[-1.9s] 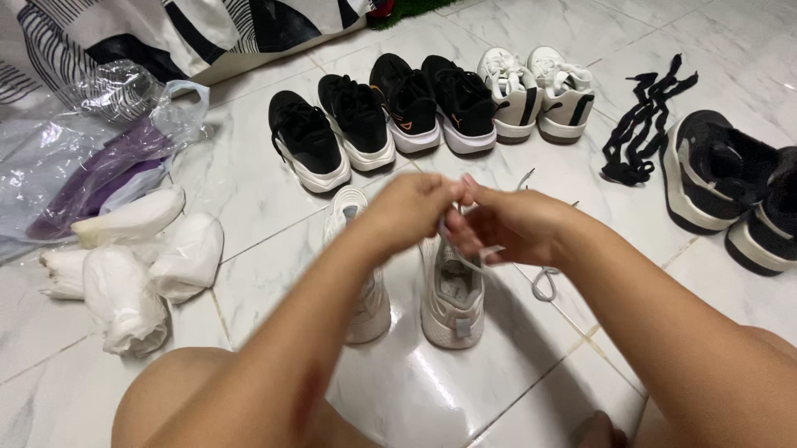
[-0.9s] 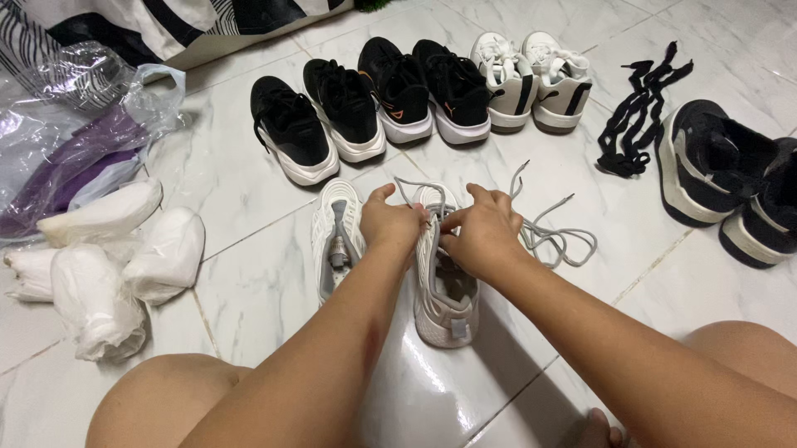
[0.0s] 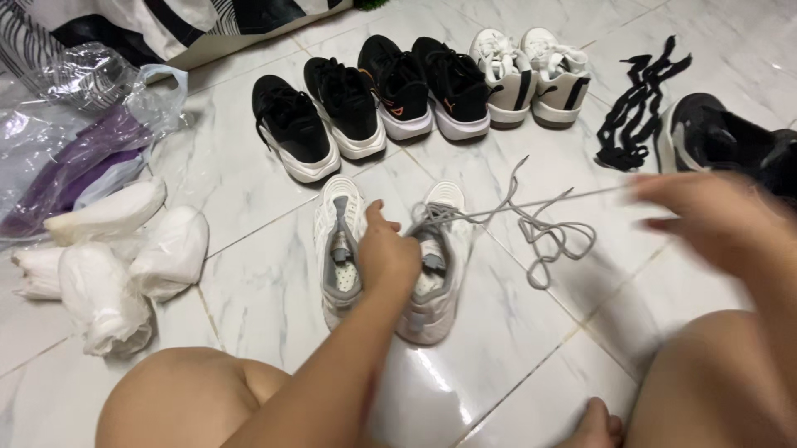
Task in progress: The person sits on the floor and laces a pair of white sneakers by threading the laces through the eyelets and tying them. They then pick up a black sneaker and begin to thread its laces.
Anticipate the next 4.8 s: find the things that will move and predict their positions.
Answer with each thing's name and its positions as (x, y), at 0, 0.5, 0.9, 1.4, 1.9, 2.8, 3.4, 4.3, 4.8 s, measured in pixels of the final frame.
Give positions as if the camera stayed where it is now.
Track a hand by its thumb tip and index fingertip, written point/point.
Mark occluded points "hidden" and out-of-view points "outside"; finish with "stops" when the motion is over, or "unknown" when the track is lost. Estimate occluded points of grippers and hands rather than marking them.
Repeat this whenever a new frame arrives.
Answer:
white sneaker with gray lining: (435, 264) (458, 277) (446, 272) (449, 271) (433, 268) (429, 272) (426, 270) (445, 273) (465, 276)
gray shoelace: (458, 215) (502, 227) (457, 221) (462, 220) (447, 212) (437, 222) (434, 222) (462, 221) (474, 230)
left hand: (401, 245)/(372, 201) (470, 220)/(474, 228) (441, 253)/(432, 227) (449, 245)/(460, 243) (430, 101)/(442, 134) (426, 222)/(416, 231) (422, 224)/(419, 233) (419, 248)/(411, 219) (457, 255)/(466, 241)
right hand: (639, 184)/(623, 190) (562, 133)/(545, 143) (550, 204)/(540, 207) (478, 223)/(482, 216) (436, 74)/(422, 72) (442, 252)/(444, 238) (433, 246)/(439, 233) (689, 128)/(691, 143) (503, 276)/(509, 267)

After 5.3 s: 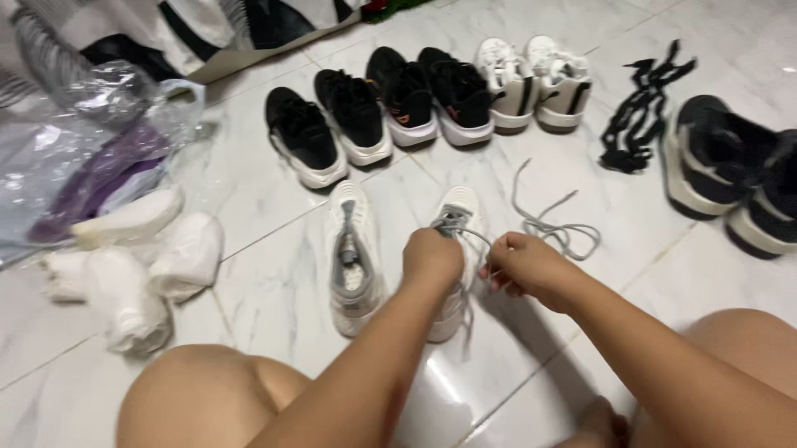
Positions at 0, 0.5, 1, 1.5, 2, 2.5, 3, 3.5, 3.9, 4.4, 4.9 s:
gray shoelace: (463, 228) (456, 221) (458, 224) (458, 225) (456, 224) (457, 224) (456, 223) (442, 218) (451, 219) (464, 219) (453, 224)
left hand: (447, 242)/(442, 246) (450, 245)/(446, 241) (453, 244)/(456, 241) (451, 245)/(450, 234) (449, 245)/(447, 230) (453, 245)/(449, 230) (453, 243)/(448, 251) (412, 111)/(425, 121) (426, 268)/(435, 262) (432, 272)/(438, 237) (434, 230)/(434, 221)
right hand: (489, 255)/(492, 263) (558, 215)/(544, 223) (484, 239)/(473, 241) (464, 249)/(465, 249) (466, 255)/(461, 241) (478, 247)/(477, 242) (446, 274)/(459, 193) (448, 224)/(453, 193) (496, 162)/(488, 161) (504, 163)/(496, 157) (503, 179)/(499, 176)

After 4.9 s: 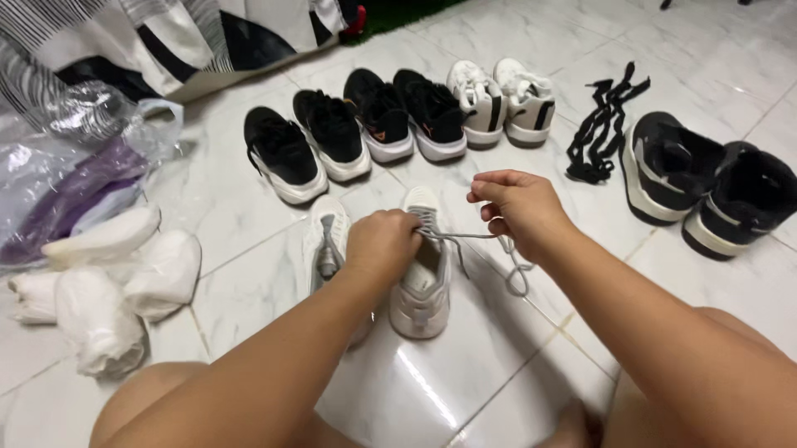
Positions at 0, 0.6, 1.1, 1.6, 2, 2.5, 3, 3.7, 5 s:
gray shoelace: (436, 231) (431, 234) (429, 233) (429, 232) (425, 227) (426, 220) (414, 221) (397, 218) (413, 220)
left hand: (418, 237)/(419, 229) (416, 238)/(414, 230) (419, 238)/(417, 229) (421, 236)/(417, 227) (420, 238)/(418, 228) (421, 223)/(418, 224) (290, 137)/(305, 140) (406, 159)/(411, 148) (416, 239)/(414, 234)
right hand: (480, 188)/(478, 186) (448, 233)/(449, 234) (440, 226)/(437, 230) (443, 231)/(442, 234) (437, 230)/(433, 233) (430, 227)/(428, 225) (432, 238)/(433, 231) (425, 125)/(424, 127) (435, 241)/(434, 235)

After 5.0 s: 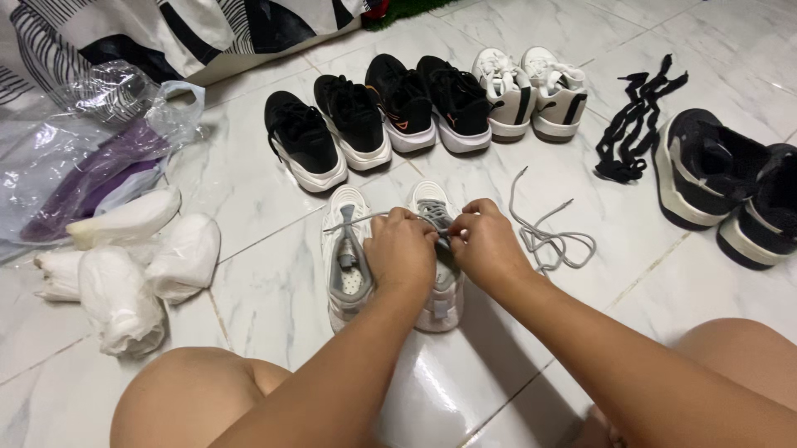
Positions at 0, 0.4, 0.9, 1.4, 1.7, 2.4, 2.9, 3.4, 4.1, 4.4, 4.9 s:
left hand: (437, 238)/(434, 234) (449, 234)/(444, 230) (442, 222)/(441, 223) (397, 184)/(412, 190) (375, 197)/(395, 207) (432, 193)/(431, 206) (407, 124)/(416, 152) (448, 100)/(452, 129) (412, 189)/(412, 173) (425, 194)/(418, 152) (418, 184)/(413, 161)
right hand: (456, 242)/(455, 235) (465, 244)/(481, 228) (457, 237)/(462, 234) (531, 69)/(520, 97) (584, 132)/(594, 143) (446, 220)/(443, 220) (453, 192)/(466, 203) (421, 177)/(420, 183) (445, 190)/(437, 184) (443, 186)/(430, 180) (450, 179)/(445, 170)

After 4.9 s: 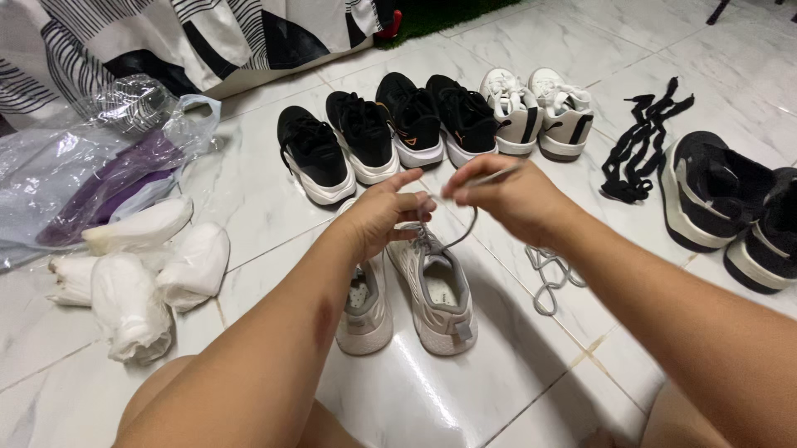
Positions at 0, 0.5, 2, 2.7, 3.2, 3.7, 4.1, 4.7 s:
gray shoelace: (435, 231) (437, 229) (429, 246) (436, 223) (439, 227) (432, 227) (430, 231) (437, 229)
left hand: (426, 194)/(422, 172) (440, 203)/(444, 207) (415, 254)/(403, 253) (432, 221)/(436, 216) (438, 232)/(421, 206) (431, 232)/(421, 207) (429, 221)/(429, 232) (435, 237)/(432, 225)
right hand: (458, 191)/(454, 182) (451, 197)/(441, 196) (455, 255)/(460, 249) (448, 213)/(440, 217) (444, 214)/(439, 216) (443, 229)/(440, 219) (437, 229)/(446, 225) (442, 225)/(447, 215)

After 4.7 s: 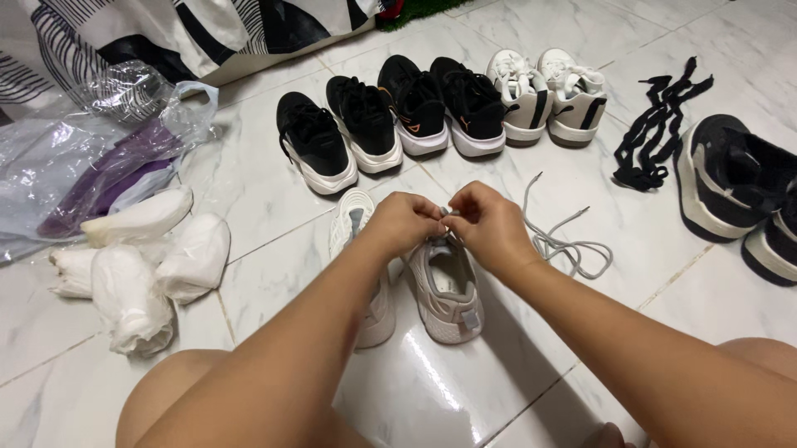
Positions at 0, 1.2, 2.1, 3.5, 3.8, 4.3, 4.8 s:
white sneaker with gray lining: (443, 274) (443, 274) (549, 215) (557, 229) stops
white sneaker with gray lining: (366, 276) (366, 276) (366, 276) (420, 309) stops
gray shoelace: (445, 227) (431, 226) (567, 192) stops
gray shoelace: (563, 244) (563, 244) (584, 247) (489, 144) (482, 169) (328, 128) (435, 108)
left hand: (442, 232)/(440, 219) (415, 215)/(413, 227) (507, 213)/(503, 212) (413, 264)/(408, 250) (451, 134)/(466, 131) (195, 102)/(208, 104) (447, 155)/(448, 132)
right hand: (450, 221)/(455, 210) (456, 237)/(465, 228) (583, 234)/(580, 238) (457, 118)/(453, 104) (446, 120)/(439, 116) (522, 175)/(531, 193) outside

